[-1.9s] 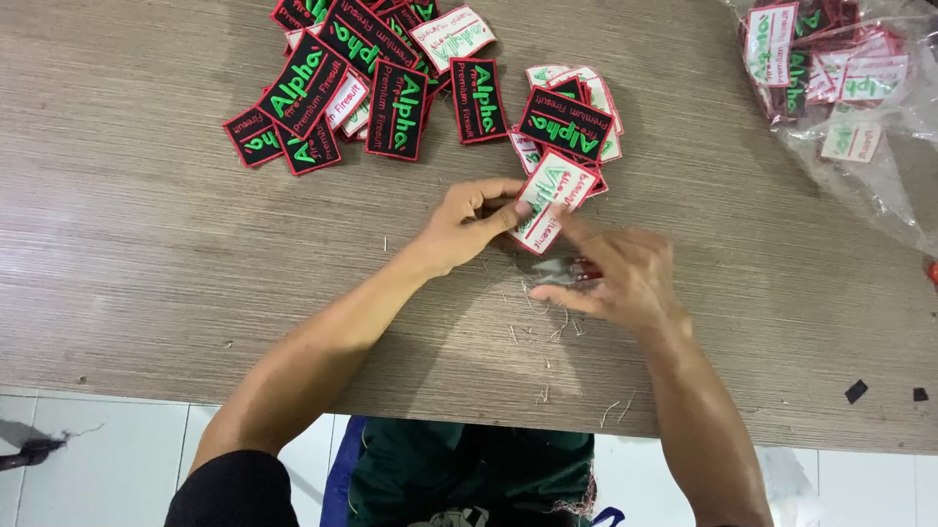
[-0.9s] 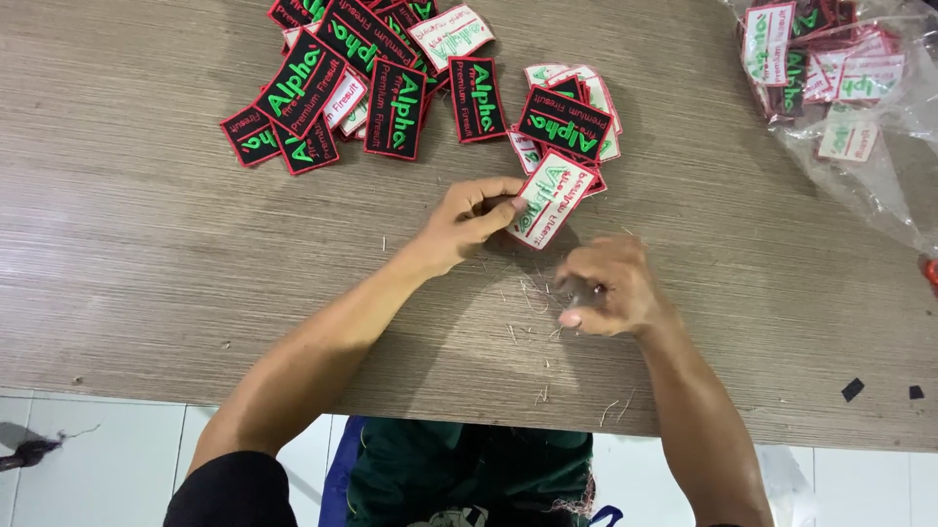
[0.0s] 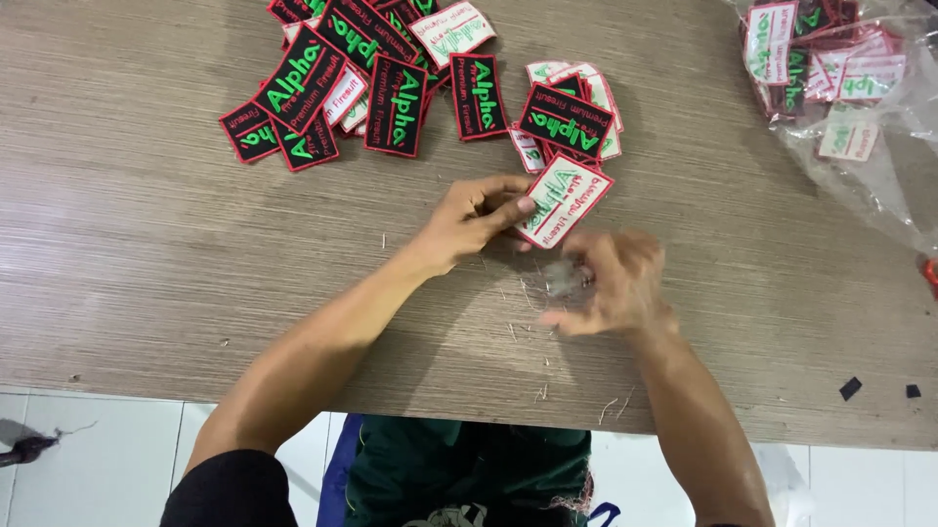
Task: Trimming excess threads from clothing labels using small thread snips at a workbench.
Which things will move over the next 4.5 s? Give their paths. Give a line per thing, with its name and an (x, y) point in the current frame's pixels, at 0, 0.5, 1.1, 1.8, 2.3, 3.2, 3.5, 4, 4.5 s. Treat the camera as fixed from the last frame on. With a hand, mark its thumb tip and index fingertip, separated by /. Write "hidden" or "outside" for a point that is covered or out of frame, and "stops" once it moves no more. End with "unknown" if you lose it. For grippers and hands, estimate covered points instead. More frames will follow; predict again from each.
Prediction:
black and red Alpha label with white back: (563, 201) (564, 203) (561, 206) (558, 201) (519, 215) (498, 198) (487, 187) (496, 196) (496, 196)
small red-handled thread snips: (570, 278) (561, 244) (575, 251) (548, 290) (604, 234) (611, 212) (566, 208) (573, 214) (577, 215)
left hand: (534, 203)/(542, 189) (530, 204)/(541, 197) (528, 200)/(540, 199) (530, 199)/(539, 206) (542, 252)/(545, 202) (538, 212)/(542, 180) (548, 191)/(525, 180) (545, 207)/(536, 176) (535, 211)/(526, 194)
right hand: (536, 325)/(565, 255) (551, 250)/(572, 241) (558, 254)/(583, 242) (532, 257)/(539, 257) (582, 214)/(581, 214) (596, 187)/(587, 188) (554, 206)/(555, 217) stops

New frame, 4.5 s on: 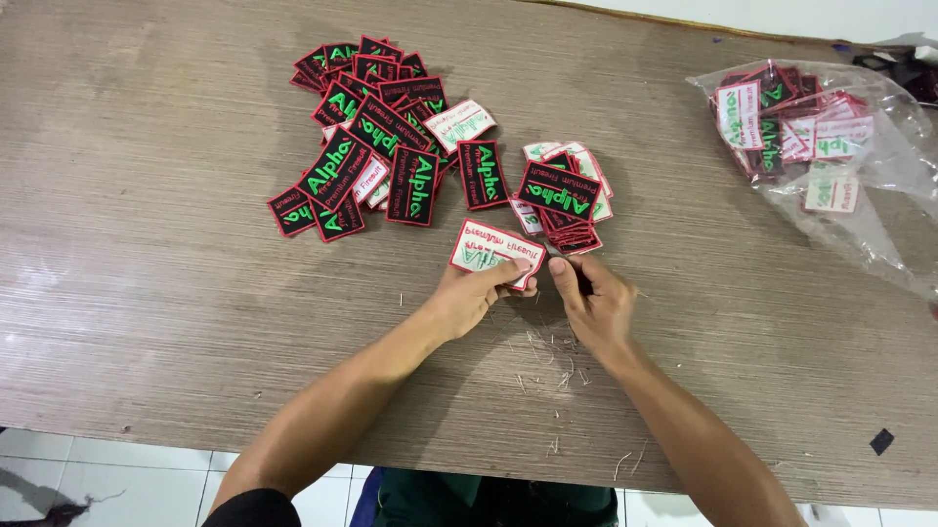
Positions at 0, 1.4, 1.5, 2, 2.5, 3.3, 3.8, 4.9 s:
black and red Alpha label with white back: (497, 255) (529, 258) (528, 259) (527, 255) (530, 261) (534, 262) (540, 270) (540, 276)
right hand: (555, 260)/(559, 271) (554, 273)/(573, 265) (554, 271)/(572, 264) (557, 267)/(569, 269) (555, 272)/(572, 274) (556, 270)/(582, 267) (554, 269)/(575, 269) (553, 272)/(574, 275)

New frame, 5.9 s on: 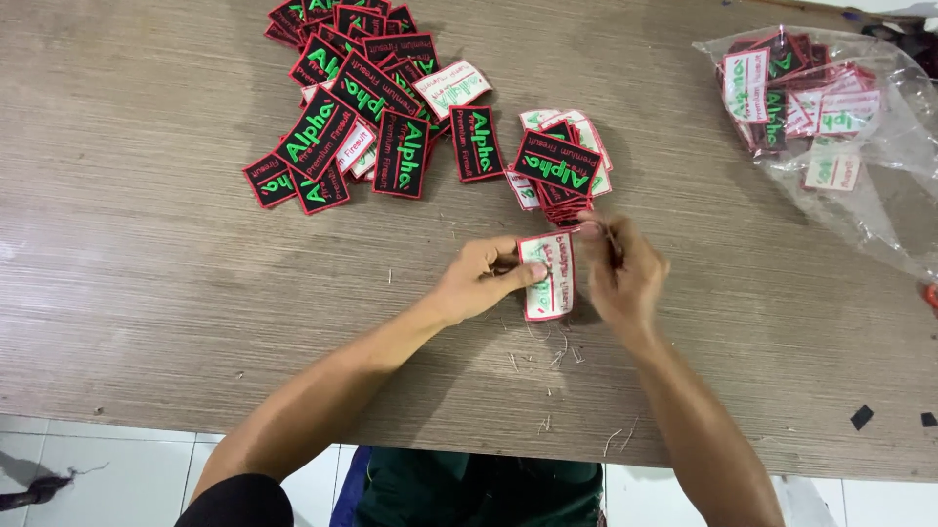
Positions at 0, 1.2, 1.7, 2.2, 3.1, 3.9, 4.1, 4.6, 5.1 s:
black and red Alpha label with white back: (547, 275) (542, 260) (533, 241) (536, 247) (542, 257) (535, 248) (533, 247) (529, 258) (539, 265)
small red-handled thread snips: (610, 243) (586, 246) (589, 244) (581, 247) (598, 242) (619, 232) (592, 249) (582, 258) (618, 237)
left hand: (545, 269)/(549, 248) (533, 253)/(538, 238) (522, 240)/(522, 215) (525, 250)/(526, 216) (533, 256)/(535, 229) (526, 248)/(528, 222) (528, 243)/(526, 212) (526, 250)/(530, 209) (530, 261)/(538, 230)
right hand: (590, 226)/(582, 223) (551, 260)/(557, 225) (566, 247)/(591, 231) (562, 244)/(579, 238) (551, 272)/(581, 228) (611, 221)/(593, 225) (572, 247)/(590, 241) (561, 256)/(583, 248) (594, 223)/(591, 237)

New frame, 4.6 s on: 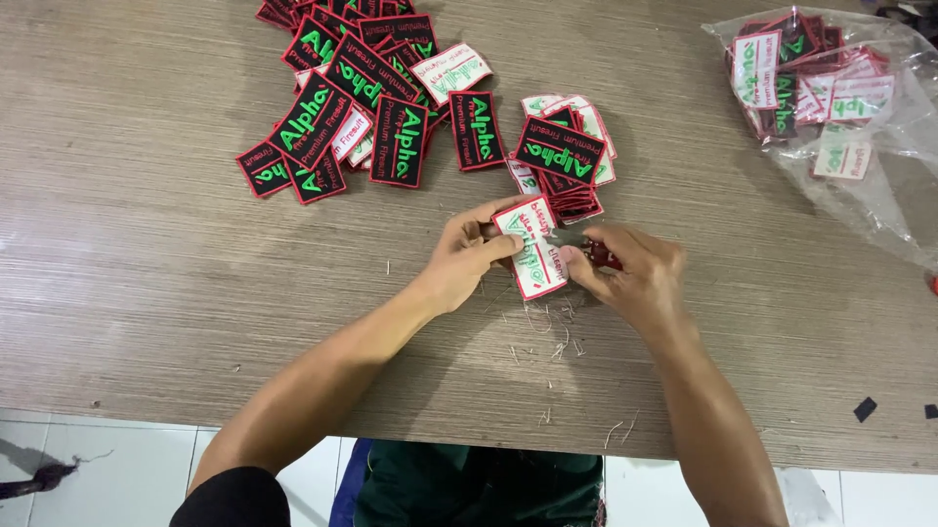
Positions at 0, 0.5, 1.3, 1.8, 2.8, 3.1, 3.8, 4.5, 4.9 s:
black and red Alpha label with white back: (532, 247) (542, 255) (536, 250) (532, 261) (534, 255) (536, 250) (547, 262) (566, 236) (544, 264)
small red-handled thread snips: (586, 247) (624, 226) (589, 247) (582, 245) (600, 239) (620, 217) (599, 238) (631, 211) (605, 239)
left hand: (529, 240)/(533, 197) (532, 251)/(541, 219) (533, 241)/(538, 213) (533, 252)/(544, 228) (532, 250)/(542, 222) (528, 243)/(543, 226) (544, 248)/(549, 241) (543, 264)/(551, 242) (548, 268)/(542, 214)
right hand: (564, 246)/(587, 237) (599, 211)/(596, 225) (567, 241)/(593, 237) (562, 244)/(585, 238) (551, 252)/(566, 240) (598, 208)/(587, 243) (570, 225)/(575, 234) (605, 204)/(601, 219) (576, 229)/(575, 236)

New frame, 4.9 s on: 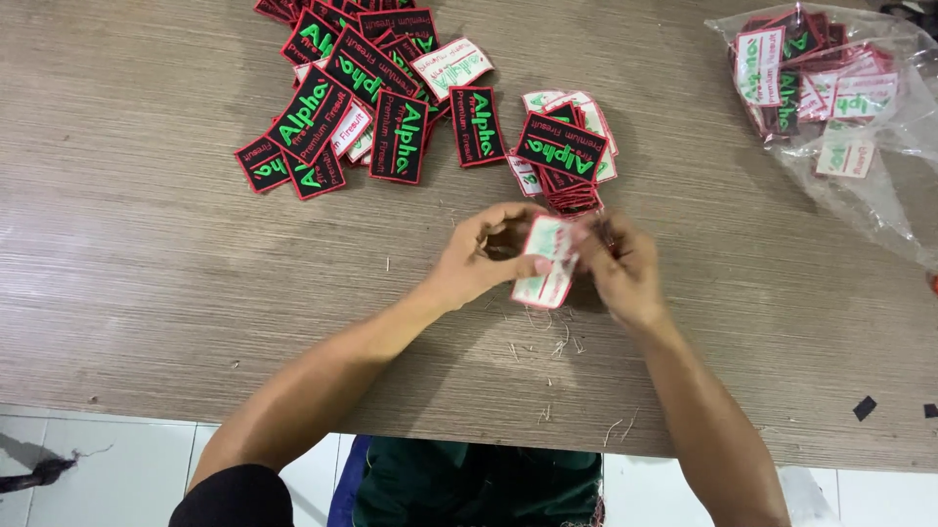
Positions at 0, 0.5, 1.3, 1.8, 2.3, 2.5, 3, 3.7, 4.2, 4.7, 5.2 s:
black and red Alpha label with white back: (545, 262) (542, 261) (570, 221) (584, 205) (597, 199) (534, 232) (523, 250) (524, 248) (525, 247) (526, 248) (521, 242)
small red-handled thread snips: (607, 237) (596, 234) (640, 208) (651, 209) (669, 208) (567, 290) (603, 240) (606, 244) (607, 245) (610, 243) (611, 234)
left hand: (549, 266)/(543, 211) (545, 249)/(540, 221) (557, 307)/(561, 283) (548, 265)/(552, 269) (542, 251)/(559, 247) (518, 220)/(538, 239) (551, 264)/(540, 273) (542, 256)/(540, 265) (543, 256)/(540, 267) (541, 259)/(539, 268) (520, 214)/(539, 266)
right hand: (577, 227)/(576, 234) (567, 227)/(566, 238) (616, 202)/(611, 210) (629, 197)/(625, 206) (643, 196)/(640, 201) (580, 293)/(563, 252) (569, 235)/(575, 220) (586, 244)/(606, 241) (586, 237)/(603, 250) (592, 236)/(606, 250) (596, 229)/(606, 244)

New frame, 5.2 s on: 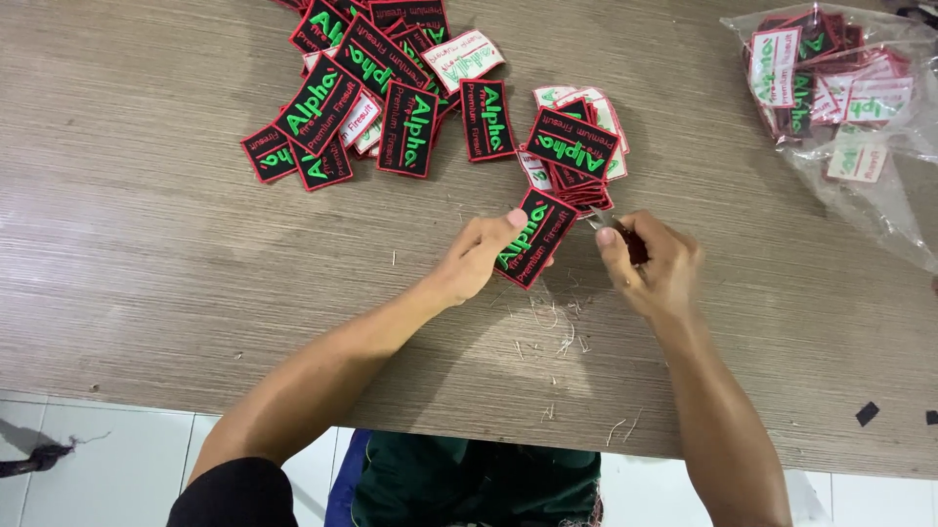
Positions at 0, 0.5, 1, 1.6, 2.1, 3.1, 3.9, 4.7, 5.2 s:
black and red Alpha label with white back: (533, 239) (532, 239) (459, 137) (376, 122) stops
small red-handled thread snips: (621, 233) (631, 212) (634, 211) (683, 197) (678, 186) (640, 196) (614, 217) (602, 212) (612, 199)
black and red Alpha label: (573, 143) (573, 143) (573, 143) (573, 143) (573, 143) (573, 199) (528, 184) (546, 215) (552, 196)
left hand: (534, 210)/(551, 264) (516, 207)/(553, 260) (465, 167)/(466, 151) (515, 202)/(523, 177) (523, 198)/(526, 158) (527, 183)/(541, 167) (525, 207)/(521, 207) (545, 210)/(542, 215) (524, 187)/(542, 184)
right hand: (607, 228)/(616, 243) (622, 196)/(621, 221) (622, 192)/(623, 217) (669, 185)/(641, 206) (663, 177)/(643, 204) (608, 180)/(617, 181) (586, 204)/(564, 231) (560, 198)/(562, 209) (575, 190)/(576, 200)

